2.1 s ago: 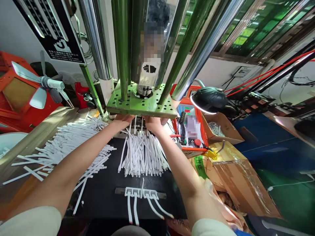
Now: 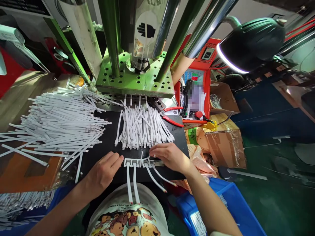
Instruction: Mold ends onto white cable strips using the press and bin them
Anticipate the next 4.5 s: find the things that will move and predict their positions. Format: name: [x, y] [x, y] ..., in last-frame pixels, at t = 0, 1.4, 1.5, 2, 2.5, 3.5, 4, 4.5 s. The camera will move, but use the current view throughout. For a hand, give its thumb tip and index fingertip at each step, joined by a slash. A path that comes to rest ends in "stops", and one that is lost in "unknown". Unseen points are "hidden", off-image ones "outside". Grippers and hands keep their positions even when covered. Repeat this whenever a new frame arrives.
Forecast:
white cable strip: hidden hidden hidden hidden hidden [163, 184] [155, 184] [155, 184]
white cable strip: hidden hidden hidden hidden hidden [137, 169] [143, 179] [143, 179]
left hand: [115, 163]/[125, 160] [86, 191]/[87, 194] [95, 185]/[102, 178] [140, 148]/[136, 155] [97, 132]/[98, 135] [134, 167]/[138, 165] [111, 148]/[112, 145] [81, 138]/[85, 133]
right hand: [154, 151]/[147, 158] [228, 176]/[227, 168] [204, 169]/[201, 161] [156, 143]/[156, 148] [124, 123]/[124, 123] [147, 169]/[142, 167] [127, 138]/[125, 141] [133, 141]/[131, 143]

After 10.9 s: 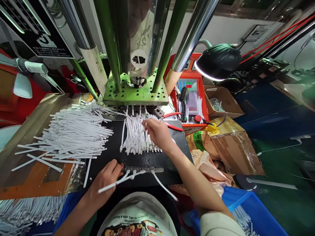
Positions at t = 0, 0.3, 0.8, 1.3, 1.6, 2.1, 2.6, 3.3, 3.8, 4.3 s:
metal fixture bar: [140, 170] [139, 169] [145, 168] [120, 176] [120, 176] [120, 176] [138, 169] stops
white plastic runner: [146, 125] [209, 150] hidden hidden hidden hidden hidden hidden hidden hidden
white cable strip: [114, 184] [114, 184] [127, 194] hidden hidden hidden hidden hidden hidden hidden
white cable strip: [126, 178] [126, 178] [133, 182] hidden hidden hidden hidden hidden hidden hidden
white cable strip: [138, 174] [138, 174] [117, 199] hidden hidden hidden hidden hidden hidden hidden
white cable strip: hidden hidden hidden hidden hidden [55, 164] [123, 187] [135, 191] stops
white cable strip: hidden hidden hidden hidden hidden [102, 149] [160, 172] [154, 180] stops
left hand: [117, 170]/[123, 172] [121, 172]/[127, 164] [134, 179]/[140, 175] [142, 133]/[135, 134] [103, 152]/[106, 154] [62, 151]/[65, 144] [134, 173]/[137, 171] [87, 161]/[93, 157] unknown
right hand: [151, 130]/[141, 129] [220, 151]/[218, 147] [161, 179]/[154, 172] [149, 129]/[150, 131] [137, 130]/[136, 129] [119, 151]/[116, 153] [149, 172]/[144, 172] [106, 147]/[107, 149] [97, 144]/[95, 144] [153, 157]/[152, 159]

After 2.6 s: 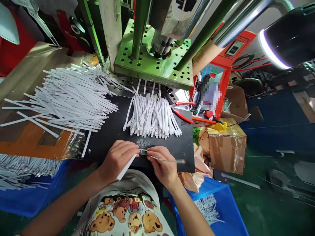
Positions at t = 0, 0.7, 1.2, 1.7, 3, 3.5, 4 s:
metal fixture bar: hidden hidden hidden hidden hidden [161, 84] [192, 168]
white plastic runner: hidden hidden hidden hidden hidden [161, 86] [196, 169]
white cable strip: [127, 167] [138, 173] [138, 173] [138, 173] [138, 173] [138, 173] [155, 165]
white cable strip: [166, 159] [159, 166] [159, 166] [159, 166] [159, 166] [159, 166] [162, 170]
white cable strip: hidden hidden hidden [78, 183] [129, 155] [129, 155] [125, 169]
white cable strip: hidden hidden hidden [163, 138] [136, 158] [136, 158] [137, 172]
left hand: [135, 154]/[139, 152] [86, 134]/[93, 130] unknown
right hand: [150, 156]/[146, 155] [109, 123]/[109, 126] [98, 117]/[96, 117] [158, 142]/[156, 144] unknown

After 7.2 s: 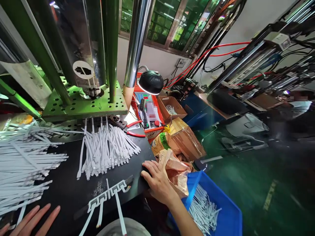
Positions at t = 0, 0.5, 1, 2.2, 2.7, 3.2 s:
metal fixture bar: [105, 197] [107, 194] [109, 193] stops
white plastic runner: [108, 193] [108, 193] [109, 191] [130, 166] [172, 155] hidden
right hand: [149, 181]/[141, 175] [131, 194]/[132, 177] [115, 171]/[111, 176] [141, 153]/[136, 152] [184, 160]/[179, 156] [146, 179]/[141, 171]

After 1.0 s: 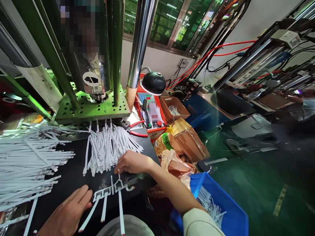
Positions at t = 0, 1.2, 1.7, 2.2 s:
white plastic runner: [113, 187] [133, 163] [174, 155] hidden
left hand: [82, 200]/[93, 196] [122, 163]/[129, 161] unknown
right hand: [119, 169]/[115, 174] [144, 152]/[139, 151] [186, 160]/[181, 156] [148, 177]/[143, 169]

